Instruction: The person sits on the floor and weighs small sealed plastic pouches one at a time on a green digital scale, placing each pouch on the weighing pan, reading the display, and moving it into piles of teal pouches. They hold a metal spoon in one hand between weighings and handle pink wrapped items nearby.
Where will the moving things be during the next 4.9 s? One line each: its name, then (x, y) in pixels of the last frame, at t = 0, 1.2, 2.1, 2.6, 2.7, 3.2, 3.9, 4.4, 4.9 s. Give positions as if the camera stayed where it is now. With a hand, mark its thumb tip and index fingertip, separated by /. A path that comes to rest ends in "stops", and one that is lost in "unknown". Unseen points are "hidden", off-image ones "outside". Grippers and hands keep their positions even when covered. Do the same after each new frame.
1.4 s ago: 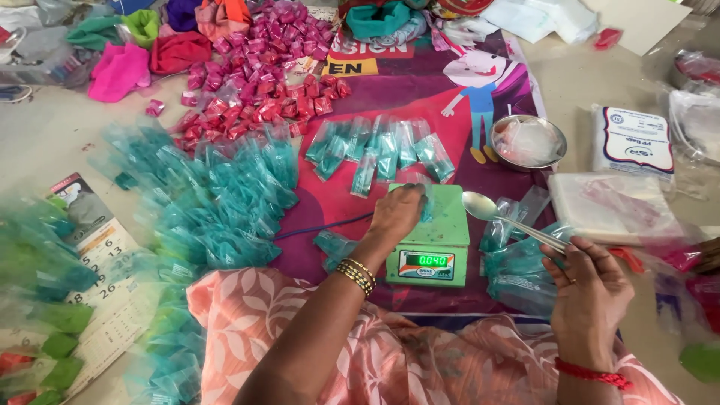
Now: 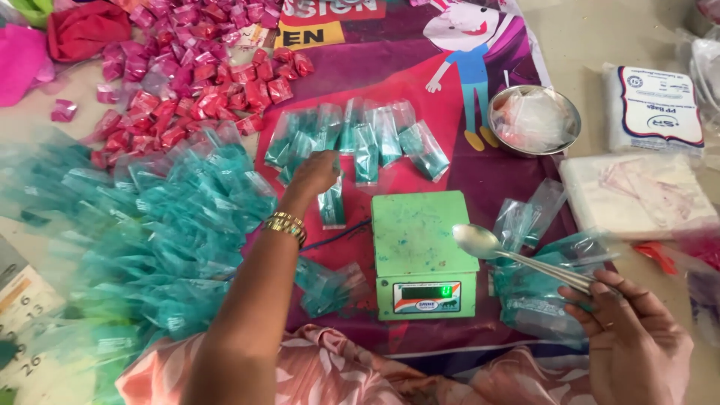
metal spoon: (523, 261) (543, 267) (551, 258) (534, 258) (528, 262) (533, 295) (719, 339) (714, 348) (701, 332)
teal powder pouch: (331, 204) (332, 217) (399, 214) (409, 234) (409, 234) (409, 234) (409, 234) (409, 234) (433, 224)
left hand: (339, 170)/(334, 159) (335, 215)/(326, 204) (397, 205)/(389, 203) (377, 234)/(370, 212) (337, 227)/(330, 212) (312, 247)/(307, 245) (319, 252)/(320, 250) (364, 227)/(357, 207) (402, 213)/(398, 193)
right hand: (607, 291)/(603, 280) (629, 299)/(624, 290) (637, 296)/(634, 284) (611, 289)/(610, 282) (605, 293)/(602, 282) (609, 332)/(607, 319) outside outside outside

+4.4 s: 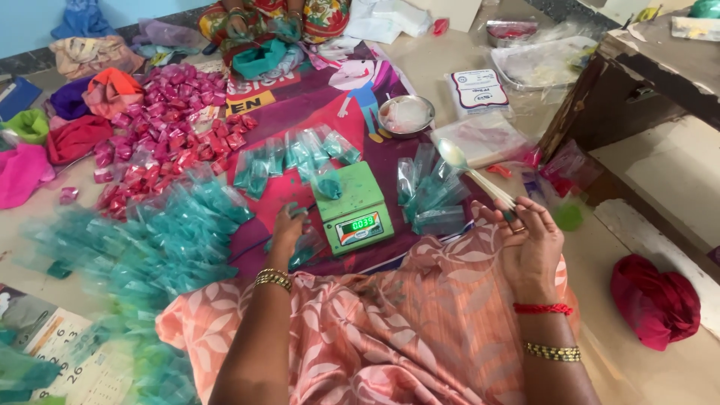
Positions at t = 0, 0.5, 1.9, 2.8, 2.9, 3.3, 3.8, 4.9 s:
metal spoon: (475, 175) (474, 175) (276, 237) (303, 237) (303, 237) (293, 233) (302, 238) (308, 238)
teal powder pouch: (327, 185) (341, 180) (325, 171) stops
open teal powder pouch: (308, 242) hidden (273, 239) (275, 238) (275, 237) (275, 236) (278, 238) (281, 238)
left hand: (306, 213)/(299, 203) (332, 197)/(327, 186) (265, 228)/(261, 239) stops
right hand: (523, 207)/(522, 203) (521, 205)/(518, 199) (291, 236)/(287, 232) (331, 238)/(329, 235) (327, 239)/(325, 235) (314, 234)/(311, 232) (322, 238)/(321, 235) (329, 238)/(327, 235)

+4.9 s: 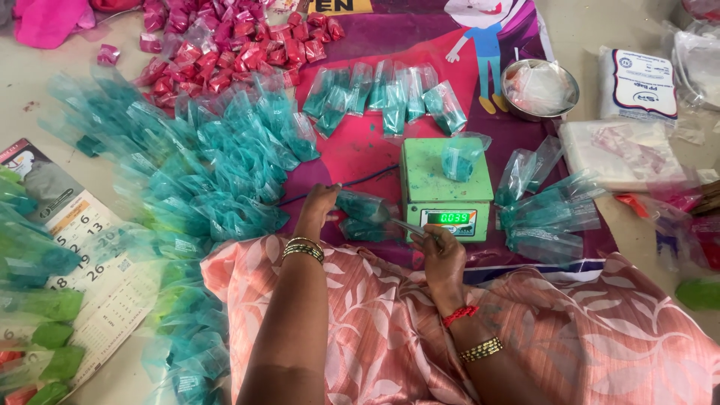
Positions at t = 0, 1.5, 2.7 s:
metal spoon: (401, 224) (514, 148) (546, 158)
right hand: (427, 234)/(424, 227) (559, 160)/(550, 151) (600, 195)/(602, 187)

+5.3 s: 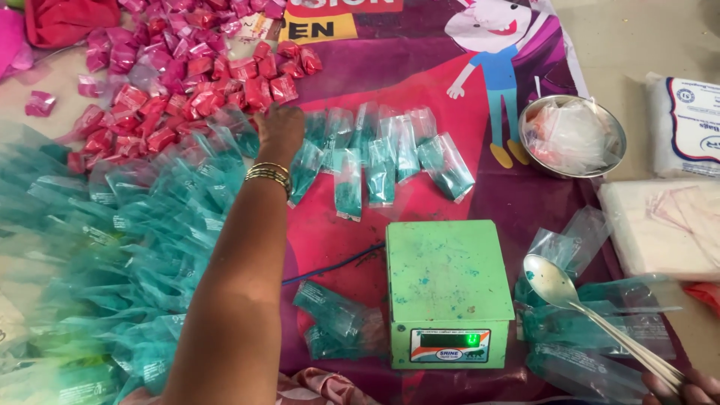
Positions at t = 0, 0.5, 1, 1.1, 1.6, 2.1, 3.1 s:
metal spoon: hidden hidden hidden (581, 303) (574, 293) (569, 286) (562, 280)
teal powder pouch: hidden hidden (284, 138) (293, 127) (335, 207) (341, 193) (337, 208)
left hand: (296, 123)/(296, 118) (296, 134)/(296, 116) (269, 120)/(274, 113) (277, 121)/(279, 114) (339, 215)/(328, 203) (335, 197)/(331, 194) (336, 212)/(335, 202)

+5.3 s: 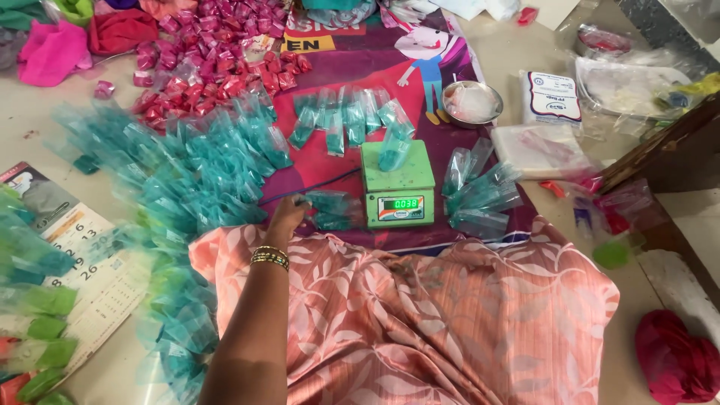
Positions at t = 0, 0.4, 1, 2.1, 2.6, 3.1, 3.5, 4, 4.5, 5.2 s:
metal spoon: hidden outside (635, 208) (358, 208) (335, 208) (345, 215) (364, 217) (435, 149) (420, 143) (425, 143)

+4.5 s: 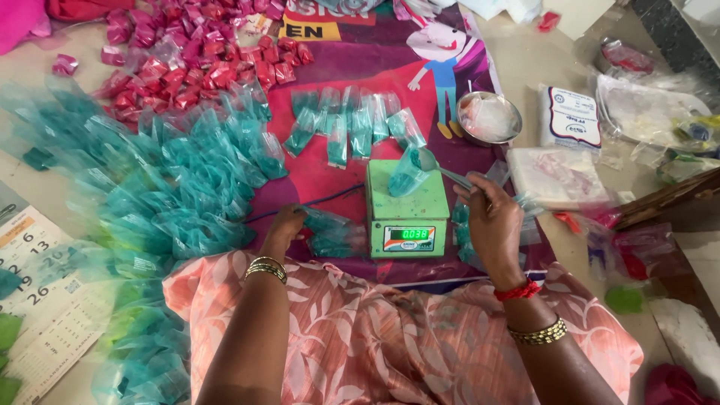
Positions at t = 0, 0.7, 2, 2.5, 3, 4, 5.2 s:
metal spoon: (450, 174) (456, 175) (502, 184) (505, 196) (487, 212) (480, 218) (491, 212)
teal powder pouch: (407, 174) (407, 174) (407, 174) (396, 162) (282, 111) (245, 104) hidden
teal powder pouch: (302, 132) (302, 132) (302, 132) (302, 132) (302, 132) (302, 132) (316, 148)
left hand: (307, 213)/(309, 213) (308, 212)/(309, 214) (310, 192)/(304, 187) (398, 170)/(398, 165) (280, 101)/(280, 99) (287, 124)/(294, 119) (310, 156)/(309, 152)
right hand: (476, 190)/(468, 178) (484, 195)/(476, 182) (537, 217)/(533, 209) (542, 232)/(539, 222) (532, 246)/(526, 243) (526, 249)/(520, 240) (532, 238)/(526, 230)

